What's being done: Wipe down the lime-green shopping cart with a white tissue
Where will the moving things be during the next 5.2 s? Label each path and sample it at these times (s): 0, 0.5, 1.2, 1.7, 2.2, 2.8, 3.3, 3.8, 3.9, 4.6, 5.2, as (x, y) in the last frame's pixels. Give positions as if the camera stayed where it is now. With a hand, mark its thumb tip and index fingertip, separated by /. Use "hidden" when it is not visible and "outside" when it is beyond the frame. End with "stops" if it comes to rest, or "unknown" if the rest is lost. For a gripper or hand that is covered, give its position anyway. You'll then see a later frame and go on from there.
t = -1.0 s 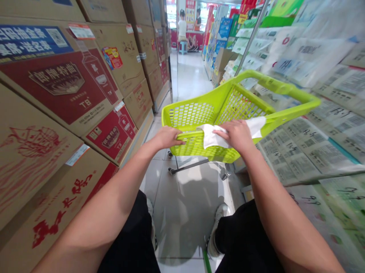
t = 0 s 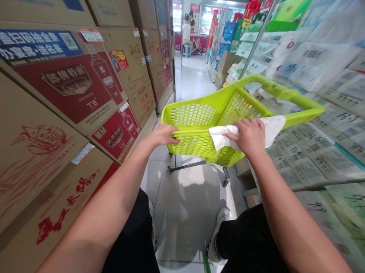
lime-green shopping cart: (220, 114) (221, 115) (221, 114) (222, 114) (216, 111) (212, 109) (210, 108) (211, 107) (210, 107) (209, 109) (212, 109)
white tissue: (246, 133) (254, 134) (222, 139) (222, 139) (209, 139) (191, 141) (201, 144) (215, 142) (215, 141) (203, 147) (198, 150)
left hand: (178, 140)/(177, 138) (182, 142)/(180, 139) (186, 145)/(183, 140) (198, 149)/(194, 140) (200, 132)/(197, 136) (176, 126)/(176, 127) (186, 135)/(186, 136) (190, 128)/(187, 126) (192, 126)/(188, 127) (186, 128)/(186, 131) (193, 134)/(193, 136)
right hand: (224, 132)/(232, 128) (224, 134)/(236, 131) (198, 139)/(208, 136) (207, 134)/(211, 138) (209, 131)/(207, 134) (198, 145)/(205, 143) (211, 145)/(215, 143) (200, 142)/(204, 139) (199, 140)/(202, 139) (199, 147)/(212, 149) (190, 148)/(200, 148)

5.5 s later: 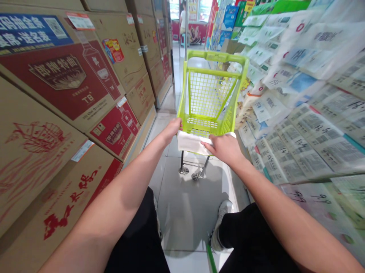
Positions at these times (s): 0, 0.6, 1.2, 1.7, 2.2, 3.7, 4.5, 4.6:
white tissue: (201, 143) (196, 146) (208, 145) (201, 140) (198, 147) (200, 145) (216, 146) (214, 145)
left hand: (183, 122)/(183, 124) (189, 130)/(190, 129) (199, 131)/(202, 128) (187, 121)/(184, 123) (193, 131)/(195, 130) (194, 128)/(193, 128) (194, 130)/(197, 132) (192, 129)/(194, 131)
right hand: (203, 142)/(213, 143) (192, 144)/(201, 143) (194, 141)/(203, 141) (200, 143)/(209, 143) (194, 143)/(203, 142) (196, 142)/(205, 143) (189, 143)/(199, 143) (191, 143)/(200, 143)

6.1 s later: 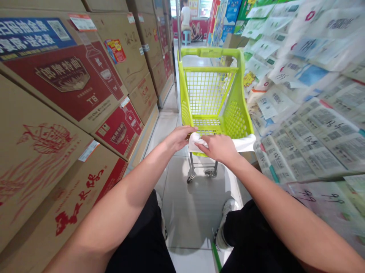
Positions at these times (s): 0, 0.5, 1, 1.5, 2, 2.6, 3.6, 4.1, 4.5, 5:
lime-green shopping cart: (214, 99) (215, 100) (211, 102) (205, 103) (200, 106) (195, 106) (190, 106) (190, 108) (190, 108) (194, 107)
white tissue: (221, 143) (235, 145) (240, 148) (242, 145) (248, 135) (211, 130) (218, 136) (229, 134) (232, 131) (238, 130)
left hand: (199, 129)/(198, 129) (193, 124)/(194, 109) (204, 136)/(208, 125) (214, 137)/(216, 126) (228, 132)/(233, 122) (192, 114)/(196, 112) (197, 121)/(194, 124) (178, 112)/(175, 113) (195, 117)/(189, 118) (194, 114)/(189, 117)
right hand: (198, 144)/(204, 141) (210, 150)/(223, 149) (215, 150)/(222, 153) (225, 142)/(230, 145) (232, 131)/(229, 129) (223, 133)/(228, 129) (205, 125)/(206, 118) (223, 119)/(226, 127) (222, 117)/(222, 124) (231, 118)/(234, 126)

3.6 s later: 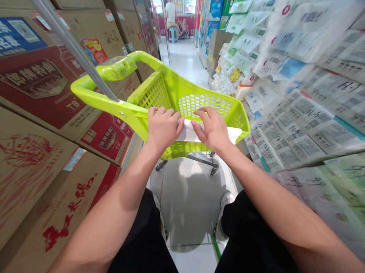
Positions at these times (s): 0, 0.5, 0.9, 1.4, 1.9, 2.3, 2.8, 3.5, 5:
white tissue: (206, 133) (218, 130) (221, 126) (226, 125) (210, 124) (221, 125) (208, 126) (224, 126) (225, 127)
left hand: (184, 120)/(182, 123) (163, 111)/(161, 113) (180, 115)/(175, 116) (179, 113)/(176, 116) (184, 119)/(177, 115) (174, 113)/(169, 116) (177, 115)/(174, 116) (170, 112)/(168, 116) (171, 112)/(171, 106)
right hand: (192, 123)/(193, 115) (210, 116)/(215, 123) (209, 113)/(211, 120) (219, 114)/(222, 121) (191, 124)/(196, 116) (211, 118)/(211, 121) (192, 128)/(195, 112) (213, 119)/(215, 118) (216, 121)/(220, 124)

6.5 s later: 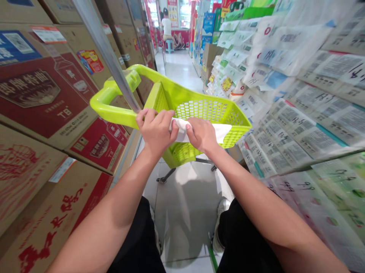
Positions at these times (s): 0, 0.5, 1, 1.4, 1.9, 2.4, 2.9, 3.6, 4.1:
lime-green shopping cart: (174, 112) (170, 114) (173, 112) (170, 114) (171, 114) (198, 113) (203, 112) (195, 114) (186, 113)
white tissue: (200, 132) (216, 132) (194, 130) (207, 131) (202, 133) (232, 134) (231, 135) (223, 134) (212, 133)
left hand: (175, 123)/(175, 117) (170, 122)/(169, 115) (172, 125)/(173, 121) (165, 120)/(165, 120) (169, 123)/(167, 125) (198, 124)/(199, 124) (207, 124)/(203, 125) (191, 119)/(191, 120) (180, 119)/(179, 119)
right hand: (185, 126)/(188, 129) (218, 124)/(223, 129) (193, 123)/(197, 128) (217, 124)/(217, 127) (188, 124)/(194, 131) (227, 125)/(232, 132) (228, 126)/(231, 133) (224, 123)/(223, 131) (202, 128)/(200, 124)

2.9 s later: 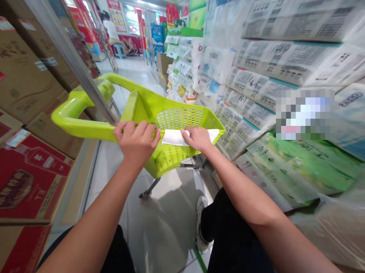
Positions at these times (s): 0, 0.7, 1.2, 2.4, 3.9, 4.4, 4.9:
lime-green shopping cart: (152, 121) (144, 124) (134, 124) (118, 126) (118, 127) (121, 127) (122, 127)
white tissue: (187, 137) (180, 138) (167, 140) (179, 140) (172, 141) (163, 142) (176, 139)
left hand: (158, 132)/(155, 134) (140, 130)/(141, 131) (127, 132)/(127, 132) (120, 138)/(121, 142) (115, 138)/(117, 142) (123, 136)/(125, 140) (124, 137)/(125, 141)
right hand: (182, 130)/(187, 136) (177, 128)/(181, 135) (155, 137)/(155, 132) (171, 129)/(176, 134) (163, 130)/(170, 133) (151, 139)/(151, 133) (167, 132)/(168, 131)

